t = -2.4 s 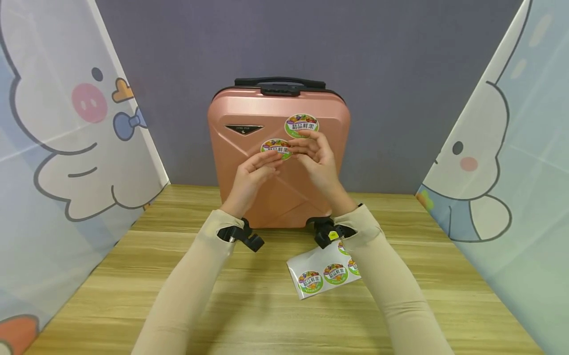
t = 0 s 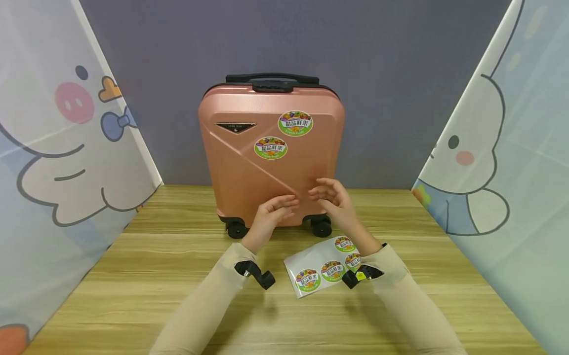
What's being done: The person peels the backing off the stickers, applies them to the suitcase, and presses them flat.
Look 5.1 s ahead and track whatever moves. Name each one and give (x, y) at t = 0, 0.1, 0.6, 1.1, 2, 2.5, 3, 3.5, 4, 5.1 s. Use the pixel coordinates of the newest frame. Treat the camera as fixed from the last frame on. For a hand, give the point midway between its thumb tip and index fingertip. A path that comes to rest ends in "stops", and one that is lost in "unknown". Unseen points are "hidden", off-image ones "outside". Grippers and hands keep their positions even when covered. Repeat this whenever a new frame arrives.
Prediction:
oval fruit sticker: (345, 245) (345, 245) (345, 245) (345, 245) (342, 247) (338, 248) (333, 241) (328, 239) stops
white sticker backing sheet: (326, 264) (326, 264) (326, 264) (326, 264) (329, 267) (325, 265) (316, 265) (311, 264) stops
left hand: (293, 203) (298, 209) (318, 235) (330, 247) (338, 251) (332, 249) (324, 238) (324, 231) stops
right hand: (318, 191) (322, 195) (336, 214) (348, 231) (349, 243) (348, 244) (341, 237) (334, 236) (335, 230) (338, 236)

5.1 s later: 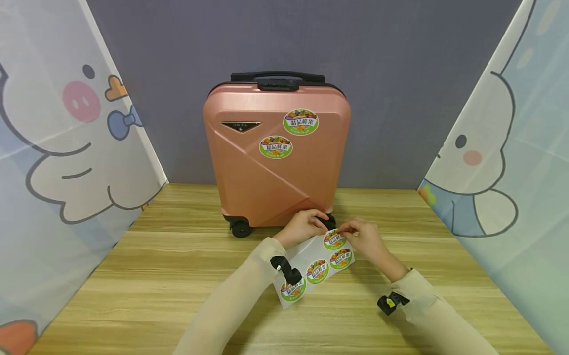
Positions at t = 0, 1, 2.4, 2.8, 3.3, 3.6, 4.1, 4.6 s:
oval fruit sticker: (334, 240) (332, 241) (334, 244) (330, 240) (325, 233) (324, 230) (320, 230) (318, 223)
left hand: (329, 229) (324, 229) (320, 234) (315, 233) (313, 234) (312, 232) (307, 232) (304, 226)
right hand: (343, 236) (343, 244) (345, 245) (343, 241) (338, 233) (336, 230) (334, 227) (337, 219)

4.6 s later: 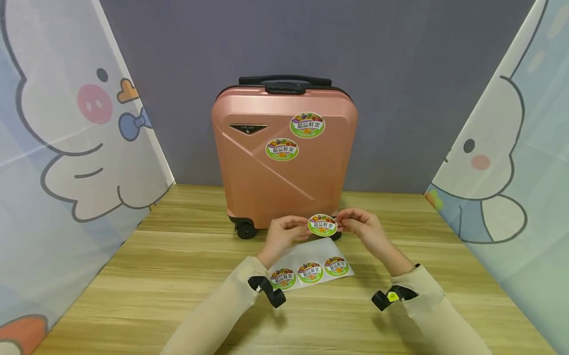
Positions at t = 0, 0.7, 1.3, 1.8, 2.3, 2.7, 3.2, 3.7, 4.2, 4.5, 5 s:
oval fruit sticker: (323, 225) (320, 212) (319, 195) (320, 181) (320, 173) (322, 165) (323, 156) stops
left hand: (309, 227) (304, 212) (303, 196) (302, 184) (299, 172) (298, 170) (300, 165) stops
right hand: (342, 222) (343, 209) (346, 193) (348, 179) (349, 171) (351, 162) (352, 156) (345, 157) (340, 158) (342, 162) (341, 148)

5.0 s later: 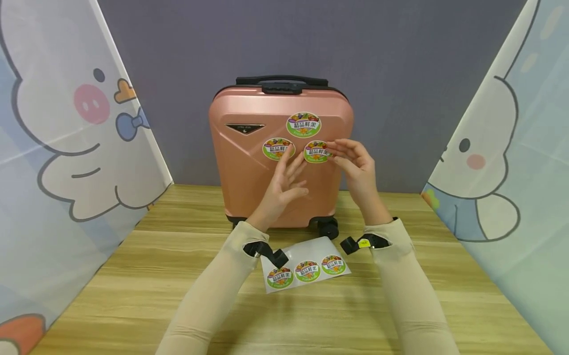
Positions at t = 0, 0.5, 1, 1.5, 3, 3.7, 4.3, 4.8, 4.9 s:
left hand: (298, 165) (296, 165) (287, 165) unknown
right hand: (337, 148) (333, 148) (321, 148) (309, 155) (334, 149) (326, 186) (311, 220) (305, 248) (304, 253)

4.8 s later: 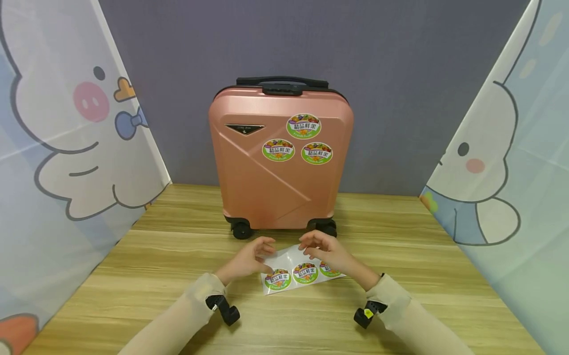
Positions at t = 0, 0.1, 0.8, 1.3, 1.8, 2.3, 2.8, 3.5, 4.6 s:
white sticker backing sheet: (303, 264) (303, 264) (301, 269) (298, 271) (302, 255) (303, 250) (305, 244) (304, 242) (301, 250)
left hand: (272, 261) (273, 265) (275, 272) (276, 271) (283, 255) (289, 248) (291, 245) (292, 243) (298, 246)
right hand: (303, 249) (302, 254) (297, 271) (293, 272) (294, 266) (299, 261) (300, 255) (298, 253) (303, 259)

